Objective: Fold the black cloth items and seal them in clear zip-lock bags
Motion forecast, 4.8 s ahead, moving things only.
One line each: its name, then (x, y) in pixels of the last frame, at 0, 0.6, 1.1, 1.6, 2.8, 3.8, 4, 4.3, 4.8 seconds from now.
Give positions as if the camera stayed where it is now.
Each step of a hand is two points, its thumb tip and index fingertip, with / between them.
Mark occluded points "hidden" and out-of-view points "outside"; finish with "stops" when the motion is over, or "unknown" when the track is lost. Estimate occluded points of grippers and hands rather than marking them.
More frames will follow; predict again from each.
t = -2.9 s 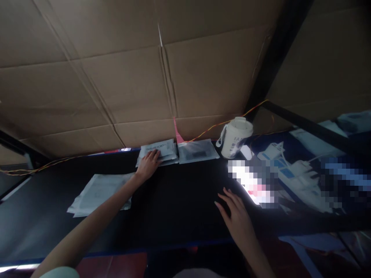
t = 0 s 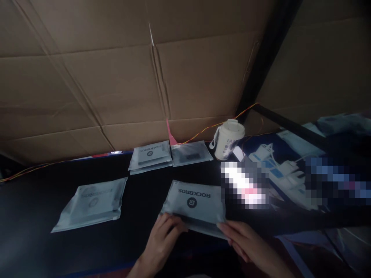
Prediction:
frosted ROCKBROS zip-lock bag: (194, 207) (192, 208) (192, 202) (188, 204) (182, 213) (198, 192) (196, 195) (189, 196) (196, 193)
black cloth: hidden hidden hidden hidden hidden (154, 209) (135, 215) (150, 211) (174, 195)
left hand: (181, 231)/(188, 231) (160, 226)/(164, 223) (169, 217)/(170, 202) (163, 205)/(163, 195) (161, 195)/(150, 187) (147, 213)/(150, 206) (126, 220)/(131, 211) (137, 211)/(139, 202) (165, 191)/(166, 187)
right hand: (217, 223)/(224, 243) (218, 221)/(226, 237) (208, 225)/(213, 222) (204, 229)/(205, 231) (195, 187)/(192, 191) (212, 168)/(208, 172) (193, 169)/(192, 172) (188, 180)/(188, 170) (197, 194)/(198, 179)

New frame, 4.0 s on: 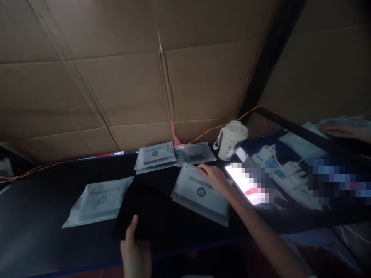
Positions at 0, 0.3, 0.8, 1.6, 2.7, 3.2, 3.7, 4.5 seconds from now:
frosted ROCKBROS zip-lock bag: (201, 194) (195, 195) (201, 192) (213, 176) (196, 194) (178, 179) stops
black cloth: (144, 212) (158, 208) (180, 193) (195, 186) (216, 178) (193, 195) (192, 199) (204, 197)
left hand: (136, 216)/(140, 207) (146, 207)/(147, 199) (171, 189)/(172, 186) (184, 186)/(189, 181) (190, 205)/(190, 203) (172, 200)/(168, 196) (178, 199)/(172, 188) (186, 203)/(196, 199)
right hand: (198, 169)/(196, 171) (193, 179)/(193, 170) (202, 193)/(202, 178) (214, 190)/(207, 183) (223, 177)/(225, 172) (191, 218)/(176, 201) (216, 203)/(214, 200) (209, 214)/(232, 194)

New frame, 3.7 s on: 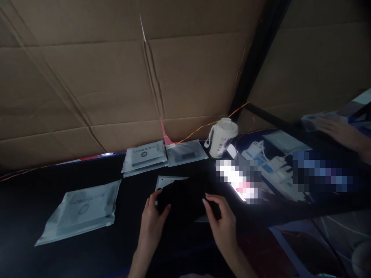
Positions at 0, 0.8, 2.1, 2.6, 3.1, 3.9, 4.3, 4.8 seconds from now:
black cloth: (183, 201) (195, 197) (168, 198) (175, 196) (172, 186) (176, 212) (179, 210) (180, 205)
left hand: (169, 202)/(162, 191) (177, 205)/(187, 200) (118, 201)/(109, 198) (144, 184)/(147, 177) (142, 174)/(141, 176) (160, 222)/(160, 208) (166, 207)/(165, 190) (173, 184)/(170, 173)
right hand: (207, 204)/(206, 200) (200, 215)/(223, 192) (212, 211)/(210, 207) (209, 176)/(203, 168) (203, 163)/(203, 165) (232, 247)/(219, 239) (197, 190)/(197, 180) (194, 174)/(198, 165)

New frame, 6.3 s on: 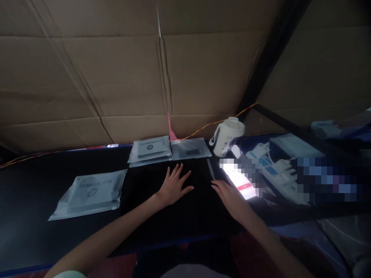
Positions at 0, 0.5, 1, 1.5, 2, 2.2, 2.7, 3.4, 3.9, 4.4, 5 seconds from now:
black cloth: (181, 202) (181, 202) (179, 201) (180, 200) (178, 201) (178, 201) (178, 201) (171, 202) (170, 203) (172, 202) (174, 202)
right hand: (214, 187)/(210, 183) (194, 180)/(195, 169) (193, 204)/(194, 186) (195, 208)/(196, 187) (194, 211)/(195, 188) (194, 212)/(195, 189) (189, 176)/(195, 163) (173, 172)/(172, 166) (148, 174)/(141, 174) (144, 174)/(141, 170) (144, 180)/(146, 175)

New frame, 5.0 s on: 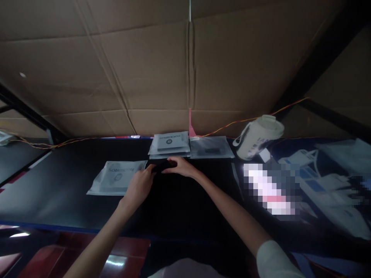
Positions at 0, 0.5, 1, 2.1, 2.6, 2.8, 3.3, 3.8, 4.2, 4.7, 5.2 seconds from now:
black cloth: (190, 199) (190, 200) (191, 199) (186, 200) (186, 202) (186, 203) (198, 204) (196, 202) stops
left hand: (153, 173)/(157, 168) (150, 180)/(155, 166) (153, 178)/(152, 172) unknown
right hand: (162, 173)/(165, 168) (162, 171)/(165, 168) (163, 174)/(166, 168) (164, 171)/(165, 164) (165, 171)/(166, 166) (165, 171)/(166, 166) (167, 168)/(168, 160) (191, 162)/(191, 153) (199, 161)/(201, 158) (200, 164)/(201, 166) (197, 165)/(199, 168)

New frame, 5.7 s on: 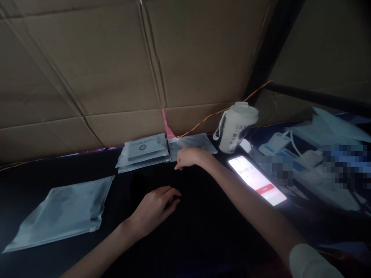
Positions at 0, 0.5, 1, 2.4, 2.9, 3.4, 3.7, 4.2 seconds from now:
black cloth: (180, 216) (180, 217) (179, 217) (178, 224) (180, 215) (173, 197) (173, 194) (173, 191)
left hand: (176, 200)/(181, 197) (176, 200)/(180, 197) (176, 200)/(180, 197) outside/(164, 251) (124, 232)/(133, 218) (120, 203)/(122, 191) (119, 187)/(120, 187) (124, 184)/(115, 188)
right hand: (177, 170)/(182, 171) (171, 170)/(174, 167) (173, 170)/(179, 169) (255, 272)/(230, 248) (242, 191)/(238, 185) (223, 165)/(222, 161) (219, 163)/(222, 158) (219, 167)/(223, 154)

